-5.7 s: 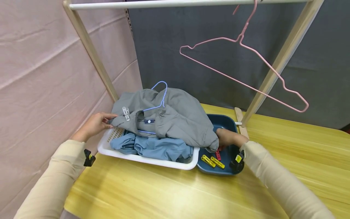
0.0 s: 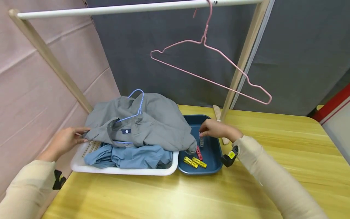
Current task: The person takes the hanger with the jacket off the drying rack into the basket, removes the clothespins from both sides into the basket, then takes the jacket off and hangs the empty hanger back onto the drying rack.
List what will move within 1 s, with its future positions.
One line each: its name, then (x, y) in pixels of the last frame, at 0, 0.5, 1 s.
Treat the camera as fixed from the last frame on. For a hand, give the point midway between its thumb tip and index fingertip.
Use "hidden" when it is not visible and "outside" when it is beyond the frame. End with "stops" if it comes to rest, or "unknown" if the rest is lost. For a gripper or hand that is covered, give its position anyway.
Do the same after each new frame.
light gray clothespin: (201, 141) (204, 152) (205, 153)
right hand: (198, 135) (200, 146) (200, 147)

